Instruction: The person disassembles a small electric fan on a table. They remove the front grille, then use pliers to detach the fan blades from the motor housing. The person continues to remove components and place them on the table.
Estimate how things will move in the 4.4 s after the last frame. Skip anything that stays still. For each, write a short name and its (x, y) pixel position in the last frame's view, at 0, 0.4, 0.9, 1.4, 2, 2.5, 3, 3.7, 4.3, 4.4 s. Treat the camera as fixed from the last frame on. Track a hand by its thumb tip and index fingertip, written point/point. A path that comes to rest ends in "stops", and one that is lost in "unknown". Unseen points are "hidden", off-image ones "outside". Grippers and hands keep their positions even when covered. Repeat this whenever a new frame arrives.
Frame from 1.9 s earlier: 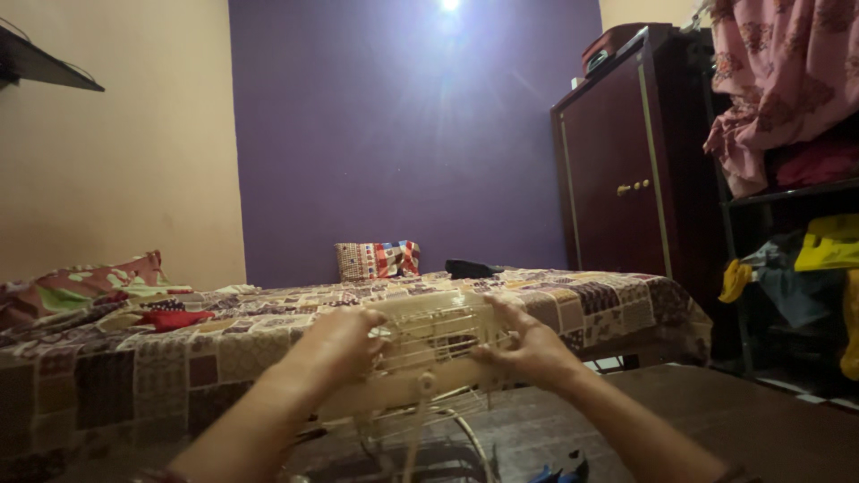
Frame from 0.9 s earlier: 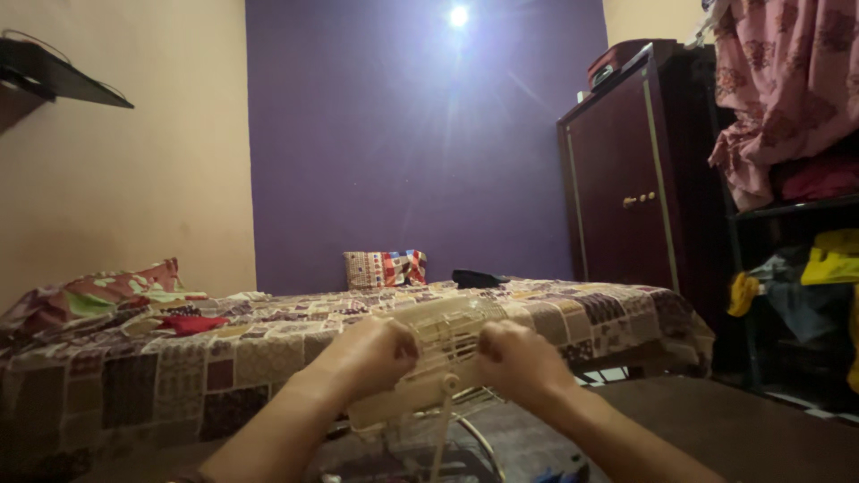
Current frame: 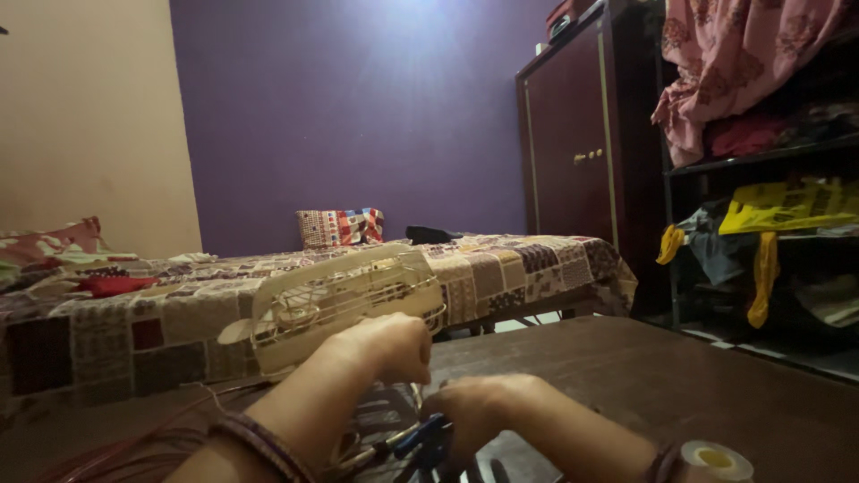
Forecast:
blue-handled pliers: (424, 440) (421, 451) (426, 338) (427, 272) (451, 256) (435, 208) (417, 209) (420, 221) stops
left hand: (421, 383)/(420, 367) (412, 382)/(413, 369) (388, 340)/(393, 341) (444, 339)/(427, 305) (403, 336)/(385, 271) (394, 338)/(385, 276) (377, 337)/(386, 271) (373, 337)/(395, 274) stops
right hand: (456, 475)/(436, 438) (456, 475)/(420, 434) (449, 361)/(431, 344) (427, 234)/(428, 223) (459, 233)/(442, 203) (449, 202)/(468, 105) (431, 206)/(441, 122) (436, 194)/(426, 150) (444, 201)/(437, 159) (445, 198)/(434, 163)

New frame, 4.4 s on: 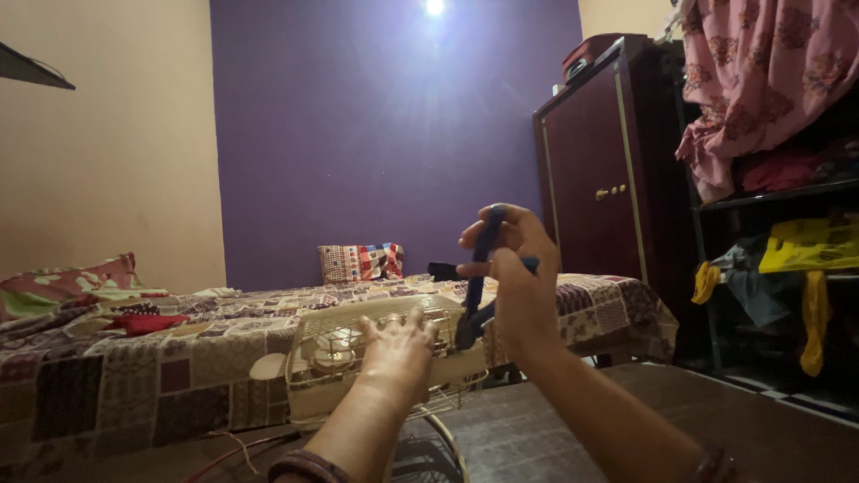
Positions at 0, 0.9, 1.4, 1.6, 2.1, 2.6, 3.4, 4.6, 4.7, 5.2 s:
blue-handled pliers: (481, 288) (466, 276) (471, 271) (481, 275) (473, 273) (466, 271) (502, 269) (475, 295) (470, 298) (472, 311)
right hand: (497, 255)/(483, 218) (472, 212)/(449, 196) (478, 207)/(464, 190) (495, 217)/(484, 193) (486, 213)/(466, 197) (467, 200)/(454, 196) (522, 230)/(519, 176) (488, 292)/(478, 214) (484, 297)/(468, 225) (471, 277)/(452, 261)

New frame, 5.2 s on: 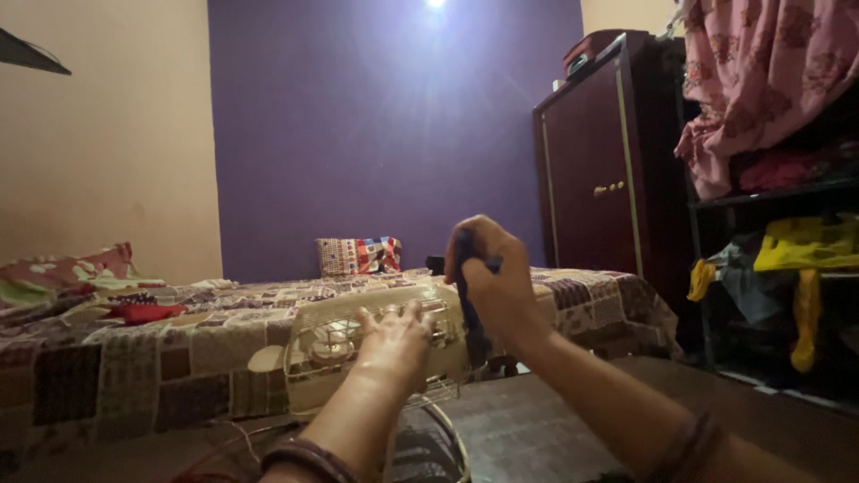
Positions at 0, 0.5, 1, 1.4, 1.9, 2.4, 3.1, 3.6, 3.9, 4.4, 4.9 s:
small cream electric fan: (383, 346) (384, 348) (390, 346) (395, 343) (399, 344) (403, 345) (398, 346) (400, 351) (400, 348) (397, 348) (394, 344)
blue-handled pliers: (470, 302) (451, 314) (420, 297) (409, 286) (399, 293) (407, 302) (399, 302) (394, 313) (396, 309) (394, 310) (409, 316)
left hand: (411, 379)/(431, 311) (424, 359)/(434, 317) (349, 339)/(294, 302) (351, 340)/(313, 316) (363, 342)/(331, 317) (375, 348)/(330, 322) (375, 352)/(329, 326) (375, 419)/(339, 321) (375, 424)/(344, 320) (371, 424)/(340, 322) (367, 421)/(339, 320)
right hand: (469, 268)/(450, 252) (475, 258)/(454, 224) (457, 247)/(439, 196) (444, 254)/(435, 191) (430, 268)/(419, 199) (438, 276)/(422, 209) (424, 256)/(405, 227) (404, 219)/(386, 232) (404, 209)/(385, 226) (407, 247)/(391, 226) (443, 281)/(428, 230)

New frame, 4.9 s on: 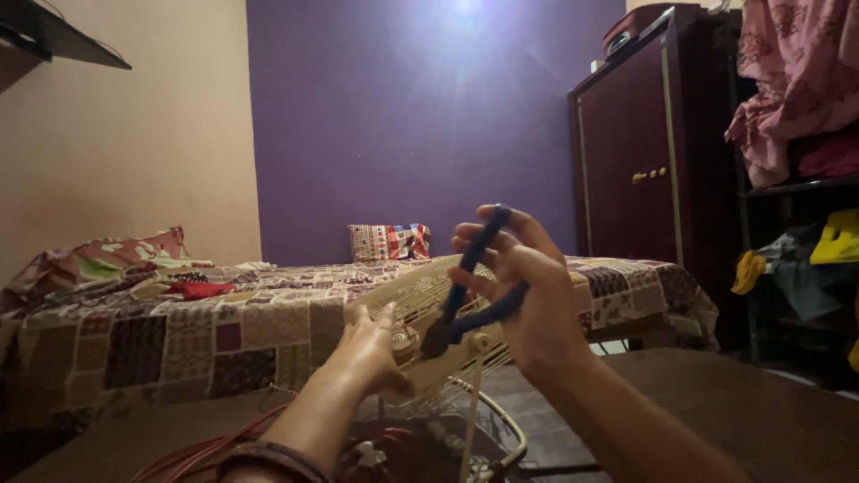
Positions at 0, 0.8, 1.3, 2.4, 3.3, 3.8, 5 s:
blue-handled pliers: (466, 295) (455, 302) (446, 297) (439, 296) (456, 298) (438, 310) (400, 292)
right hand: (501, 260)/(484, 211) (492, 274)/(466, 224) (467, 264)/(439, 223) (459, 241)/(427, 221) (476, 264)/(449, 222) (456, 288)/(426, 227) (381, 214)/(358, 213)

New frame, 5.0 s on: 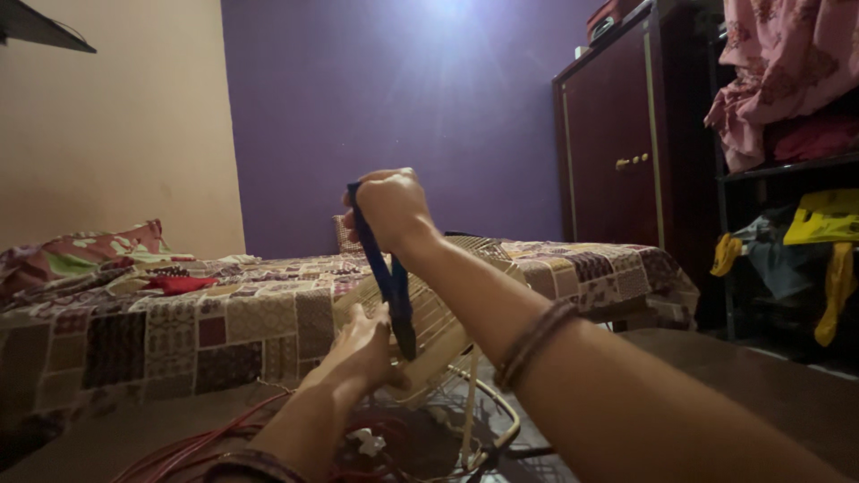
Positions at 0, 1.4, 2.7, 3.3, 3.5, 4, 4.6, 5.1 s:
blue-handled pliers: (391, 279) (434, 283) (408, 287) (426, 293) (434, 298) (424, 286) (426, 285) (454, 271)
left hand: (409, 388)/(391, 298) (404, 390)/(373, 299) (406, 397)/(369, 301) (404, 397)/(370, 300) (407, 399)/(372, 302) (405, 399)/(369, 304) (399, 401)/(369, 301) (395, 368)/(390, 294)
right hand: (370, 200)/(347, 199) (453, 253)/(423, 196) (409, 243)/(375, 222) (441, 273)/(418, 239) (459, 269)/(433, 233) (440, 231)/(413, 215) (438, 237)/(416, 212) (480, 244)/(455, 177)

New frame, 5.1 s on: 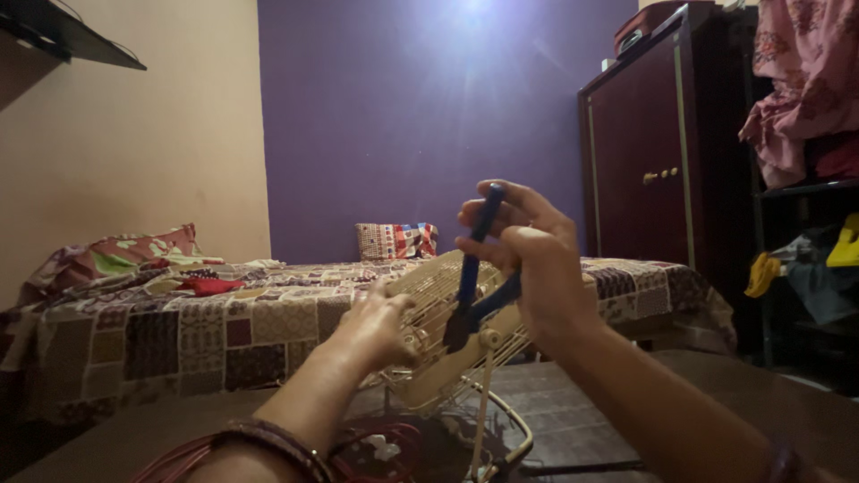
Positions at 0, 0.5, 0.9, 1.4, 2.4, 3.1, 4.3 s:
blue-handled pliers: (478, 282) (474, 289) (472, 327) (473, 337) (485, 322) (477, 317) (456, 312)
left hand: (418, 374)/(414, 302) (475, 351)/(469, 312) (470, 367)/(462, 340) (433, 392)/(429, 338) (420, 393)/(409, 370) (420, 395)/(418, 358) (399, 388)/(404, 373)
right hand: (504, 256)/(480, 191) (495, 229)/(483, 191) (502, 349)/(473, 280) (506, 323)/(498, 301) (517, 345)/(508, 283) (511, 327)/(501, 286) (517, 288)/(506, 286)

